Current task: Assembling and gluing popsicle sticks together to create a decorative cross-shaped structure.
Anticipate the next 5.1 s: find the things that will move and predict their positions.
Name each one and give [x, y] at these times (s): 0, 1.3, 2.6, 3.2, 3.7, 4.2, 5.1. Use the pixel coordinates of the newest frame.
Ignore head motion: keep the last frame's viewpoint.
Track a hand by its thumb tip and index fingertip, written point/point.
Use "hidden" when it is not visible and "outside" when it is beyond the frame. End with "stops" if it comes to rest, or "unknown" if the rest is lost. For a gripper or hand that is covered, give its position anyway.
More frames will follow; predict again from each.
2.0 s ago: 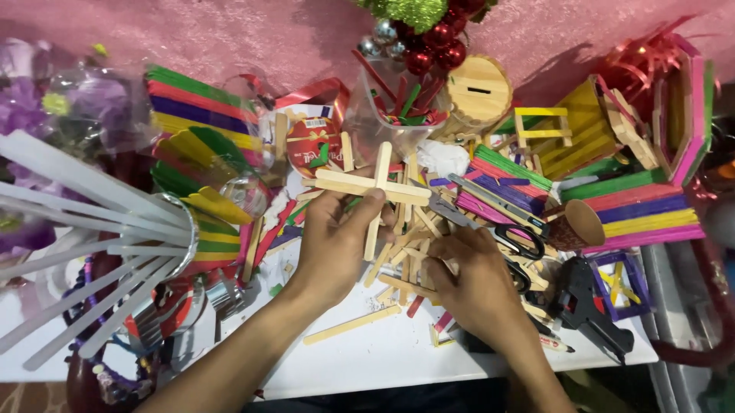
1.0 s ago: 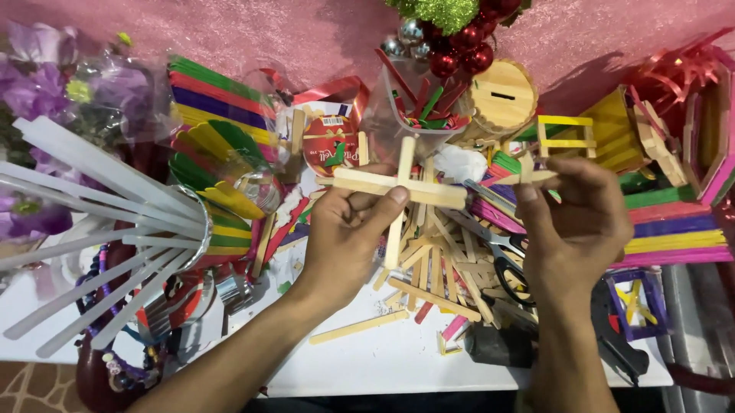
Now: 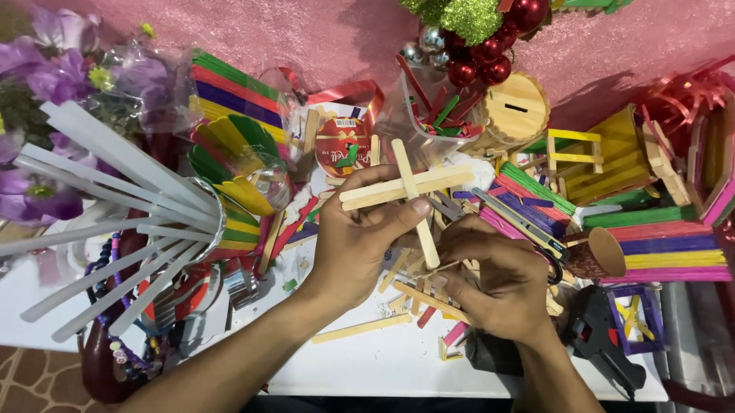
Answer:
large popsicle stick cross: [410, 187] [442, 258] [422, 251] [422, 247] [421, 248] [425, 237] [422, 221]
small pointed wooden cross: [441, 270] [506, 263] [469, 281] [467, 282] [468, 280] [511, 233] [492, 243]
left hand: [421, 209]/[403, 173] [448, 269]/[449, 274] [429, 260]/[451, 194] [431, 267]/[452, 201] [440, 264]/[447, 191] [431, 228]/[436, 193] [432, 215]/[445, 204]
right hand: [432, 277]/[439, 259] [512, 255]/[505, 250] [468, 276]/[472, 271] [466, 275]/[470, 272] [471, 276]/[473, 270] [526, 231]/[525, 227] [496, 256]/[507, 230]

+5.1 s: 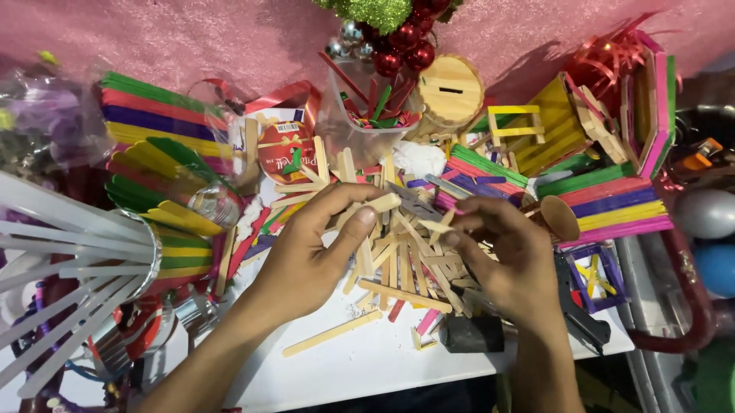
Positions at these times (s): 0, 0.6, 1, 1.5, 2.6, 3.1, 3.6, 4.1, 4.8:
large popsicle stick cross: [363, 218] [379, 254] [381, 256] [352, 226] [377, 251] [382, 261] [382, 262] [375, 255] [382, 261]
small pointed wooden cross: [438, 228] [450, 272] [420, 275] hidden [424, 254] [424, 254] [424, 254] [424, 254] [429, 264]
black hot glue gun: [577, 307] [577, 307] [577, 307] [577, 307] [516, 348] [490, 332] [492, 330] [578, 289] [569, 294]
left hand: [370, 210]/[386, 197] [423, 276]/[410, 254] [406, 271]/[413, 254] [377, 231]/[381, 208] [408, 257]/[409, 237] [413, 268]/[414, 250] [414, 271]/[414, 250] [404, 260]/[407, 240] [415, 269]/[410, 245]
right hand: [447, 240]/[454, 212] [457, 273]/[461, 284] [430, 285]/[432, 289] [581, 313]/[587, 282] [518, 365]/[509, 331] [478, 341]/[477, 320] [480, 340]/[478, 318] [574, 321]/[596, 286] [439, 290]/[437, 282]

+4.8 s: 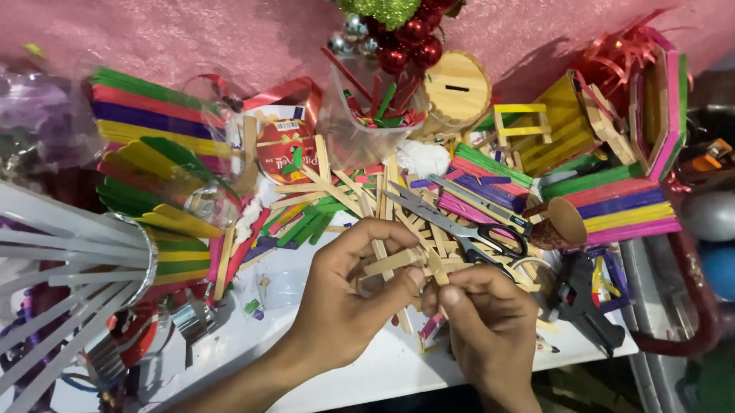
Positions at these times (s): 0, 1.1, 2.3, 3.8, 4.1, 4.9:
small pointed wooden cross: [438, 268] [466, 248] [446, 253] stops
left hand: [423, 272]/[416, 247] [418, 258]/[435, 243] [418, 263]/[430, 242] [416, 267]/[426, 250] [415, 267]/[425, 247] [419, 264]/[432, 243]
right hand: [446, 293]/[444, 285] [460, 258]/[472, 245] [459, 262]/[456, 258] [453, 278]/[452, 264] [452, 280]/[452, 262] [454, 284]/[455, 262]

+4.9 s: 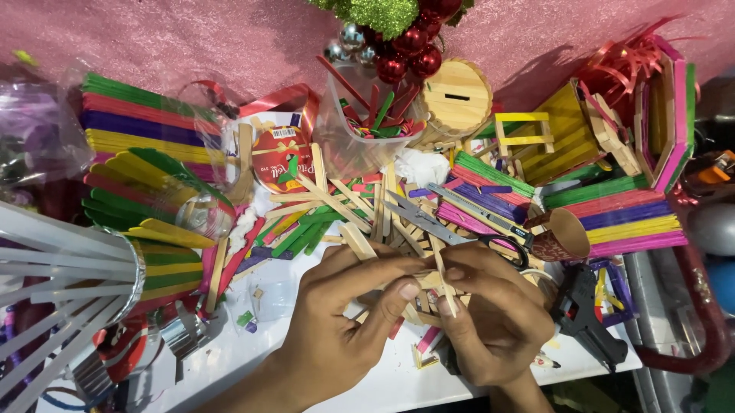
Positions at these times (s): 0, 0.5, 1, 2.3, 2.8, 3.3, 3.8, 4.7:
large popsicle stick cross: [387, 285] [380, 271] [370, 249] [412, 211] [445, 238] stops
small pointed wooden cross: [442, 276] [431, 259] [393, 211] [483, 174] [506, 205] [504, 209] [505, 209] [510, 214]
left hand: [410, 284]/[424, 261] [401, 270]/[413, 252] [376, 238]/[381, 197] [437, 215]/[386, 147] [462, 241]/[430, 190] [462, 243]/[434, 201] [462, 237]/[440, 207] [455, 224]/[443, 202]
right hand: [447, 304]/[449, 280] [492, 332]/[495, 280] outside/[696, 340] [511, 207]/[535, 163] [494, 231]/[512, 193] [498, 229]/[510, 198] [497, 232]/[509, 196] [506, 224]/[510, 203]

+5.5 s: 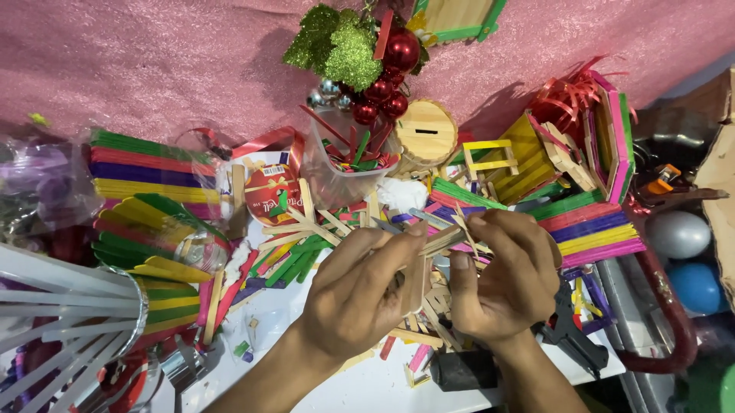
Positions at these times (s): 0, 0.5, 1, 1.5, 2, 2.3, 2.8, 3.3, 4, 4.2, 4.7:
large popsicle stick cross: [418, 258] [416, 257] [416, 257] [395, 231] [396, 274] [404, 274] [410, 273] [411, 273] [396, 231] [393, 229] [384, 227]
small pointed wooden cross: [466, 233] [464, 233] [465, 232] [424, 187] [441, 272] [448, 263] [456, 255] [455, 255] [428, 189] [409, 181] [410, 185]
left hand: [424, 247]/[413, 232] [421, 249]/[409, 232] [421, 235]/[417, 241] [402, 233]/[377, 176] [398, 285]/[410, 201] [405, 279]/[413, 200] [414, 276]/[412, 203] [415, 274]/[411, 204] [406, 232]/[372, 180] [398, 219]/[369, 184] [383, 207]/[363, 180]
right hand: [463, 248]/[475, 224] [465, 243]/[471, 224] [465, 245]/[468, 228] [501, 248]/[527, 211] [485, 300]/[468, 259] [465, 301]/[452, 261] [465, 291]/[460, 251] [464, 288]/[459, 250] [492, 234]/[502, 176] [486, 230]/[475, 197] [490, 231]/[479, 211]

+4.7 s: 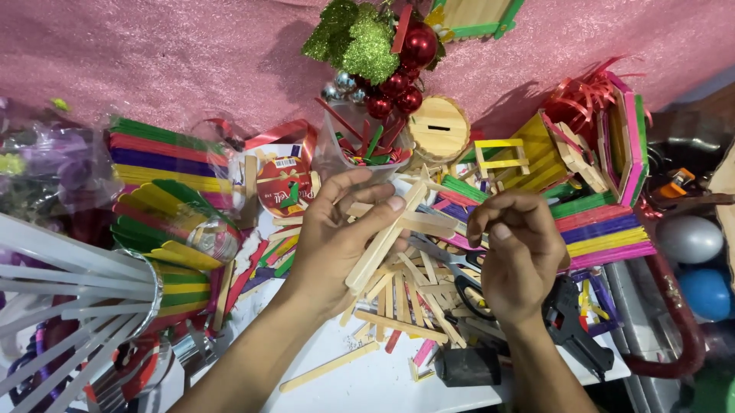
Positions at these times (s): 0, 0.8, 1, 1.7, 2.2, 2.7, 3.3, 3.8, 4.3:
large popsicle stick cross: [396, 223] [408, 222] [439, 201] [464, 215] [462, 223] [446, 226] [460, 223] [496, 221] [471, 241]
small pointed wooden cross: [424, 181] [408, 178] [417, 168] [427, 216] [406, 228] [385, 230] [403, 233] [451, 239] [429, 279]
left hand: [397, 202]/[376, 176] [413, 224]/[385, 227] [436, 254]/[412, 229] [433, 252]/[421, 221] [371, 224]/[385, 197] [390, 219]/[395, 183] [360, 189]/[380, 173] [406, 236]/[409, 192] [426, 297]/[461, 249]
right hand: [503, 230]/[491, 209] [416, 257]/[411, 242] [453, 231]/[441, 217] [494, 219]/[479, 205] [518, 215]/[505, 203] [497, 220]/[491, 208] [516, 212]/[501, 206] [532, 205]/[511, 201] [498, 219]/[483, 235]

